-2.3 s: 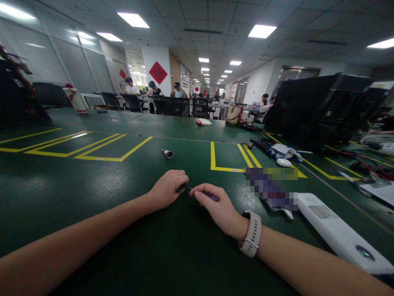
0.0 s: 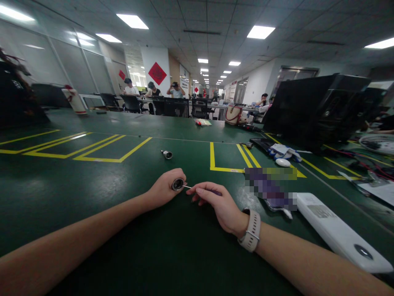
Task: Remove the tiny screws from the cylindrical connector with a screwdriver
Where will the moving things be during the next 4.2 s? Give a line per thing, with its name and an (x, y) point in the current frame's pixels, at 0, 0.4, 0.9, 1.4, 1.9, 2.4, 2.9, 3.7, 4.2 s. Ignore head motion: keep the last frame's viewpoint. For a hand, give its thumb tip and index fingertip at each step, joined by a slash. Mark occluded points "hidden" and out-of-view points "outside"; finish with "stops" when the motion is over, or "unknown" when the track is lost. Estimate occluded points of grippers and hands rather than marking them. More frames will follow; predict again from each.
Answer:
purple-handled screwdriver: (203, 190) (204, 192) (208, 192) (207, 193) (207, 192) (212, 185) stops
cylindrical metal connector: (177, 184) (180, 191) (182, 191) (183, 194) (182, 190) (175, 176) hidden hidden hidden
left hand: (185, 184)/(182, 187) (182, 188)/(184, 192) (183, 187)/(183, 192) (180, 189)/(184, 194) (181, 187)/(184, 192) (180, 179)/(179, 178) (203, 207)/(195, 193) (174, 176)/(172, 179) (161, 168)/(158, 172)
right hand: (198, 191)/(190, 191) (196, 192)/(190, 194) (202, 191)/(196, 196) (200, 192)/(193, 196) (202, 190)/(195, 197) (208, 183)/(203, 185) stops

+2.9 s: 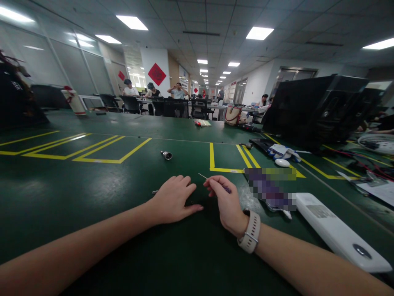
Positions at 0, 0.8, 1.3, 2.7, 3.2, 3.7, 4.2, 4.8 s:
purple-handled screwdriver: (214, 183) (214, 184) (213, 184) (213, 194) (209, 202) stops
cylindrical metal connector: (166, 155) (166, 155) (166, 155) (182, 194) (181, 198) (182, 205) stops
left hand: (202, 208)/(195, 193) (174, 177)/(172, 180) (161, 169)/(158, 172) (189, 201)/(185, 188) (188, 196)/(186, 195) (185, 201)/(185, 204) stops
right hand: (210, 181)/(206, 183) (209, 181)/(205, 184) (209, 182)/(205, 185) (214, 183)/(213, 197) (200, 199)/(198, 206) (203, 198)/(201, 205) (199, 204)/(197, 212) (201, 200)/(199, 208)

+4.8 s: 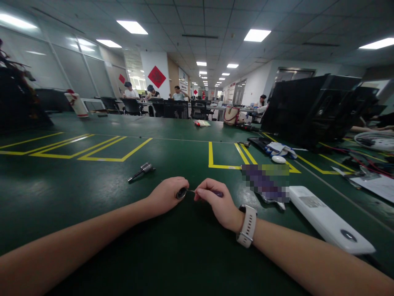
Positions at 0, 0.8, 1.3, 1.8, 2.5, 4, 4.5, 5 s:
left hand: (184, 193)/(186, 196) (186, 191)/(186, 188) (188, 192)/(188, 188) (185, 193)/(186, 194) (184, 195)/(185, 195) (185, 190)/(185, 191) (187, 189)/(185, 189) (185, 189)/(184, 184)
right hand: (199, 190)/(196, 197) (200, 187)/(198, 193) (197, 188)/(195, 193) (202, 186)/(199, 191) (201, 187)/(199, 191) (205, 185)/(205, 189) (206, 185)/(205, 190) (201, 185)/(200, 189)

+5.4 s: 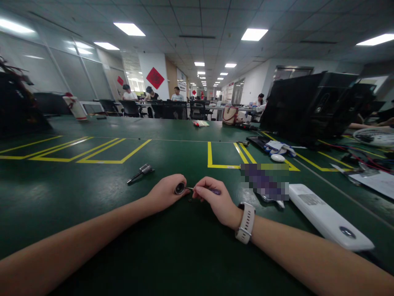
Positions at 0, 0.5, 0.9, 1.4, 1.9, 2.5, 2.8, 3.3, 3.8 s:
purple-handled screwdriver: (203, 190) (201, 188) (203, 189) (205, 189) (207, 188) (207, 188) (211, 182) (211, 181) (215, 176)
left hand: (188, 190)/(184, 190) (184, 189)/(181, 191) (182, 190)/(184, 193) (183, 190)/(183, 194) (183, 190)/(184, 193) (187, 192)/(185, 192) (182, 194)/(187, 191) (187, 199)/(194, 190) (196, 196)/(196, 197)
right hand: (196, 189)/(194, 194) (199, 184)/(196, 189) (197, 187)/(194, 192) (199, 186)/(198, 190) (202, 186)/(202, 192) (202, 186)/(202, 191) (207, 180)/(206, 184) (207, 179)/(206, 183) (212, 174)/(212, 177)

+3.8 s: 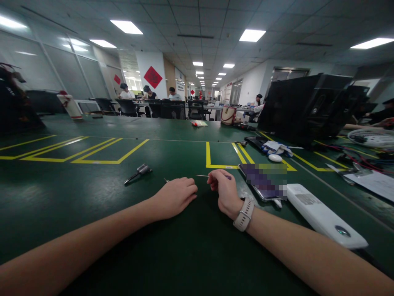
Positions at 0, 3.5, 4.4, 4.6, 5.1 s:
purple-handled screwdriver: (214, 176) (217, 151) (216, 173) (214, 170) (212, 180)
cylindrical metal connector: hidden (212, 155) (196, 188) (192, 184) (188, 186)
left hand: (195, 196)/(195, 197) (187, 210)/(194, 207) (196, 194)/(200, 186) (196, 188)/(196, 180) (195, 187)/(192, 186)
right hand: (211, 174)/(210, 178) (214, 158)/(213, 153) (206, 178)/(207, 173) (217, 165)/(211, 175) (207, 173)/(204, 189)

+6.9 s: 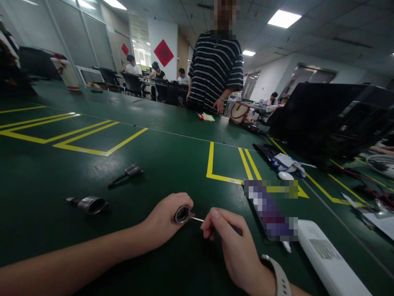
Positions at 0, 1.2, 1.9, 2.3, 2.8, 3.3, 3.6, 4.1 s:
purple-handled screwdriver: (215, 225) (218, 215) (217, 217) (217, 220) (217, 221) (223, 218) (215, 229) (212, 224)
cylindrical metal connector: (182, 214) (189, 211) (185, 208) (185, 206) (184, 204) (185, 206) (184, 203) (184, 206)
left hand: (190, 215)/(187, 218) (198, 213)/(193, 215) (193, 209)/(190, 212) (192, 208)/(189, 209) (194, 207)/(189, 207) (193, 208)/(189, 209) (193, 205)/(189, 206) (190, 204)/(188, 209)
right hand: (210, 208)/(203, 230) (222, 198)/(216, 217) (223, 201)/(219, 220) (217, 205)/(212, 224) (217, 205)/(211, 225) (222, 205)/(216, 223) (211, 226)/(206, 235) (205, 223)/(203, 234)

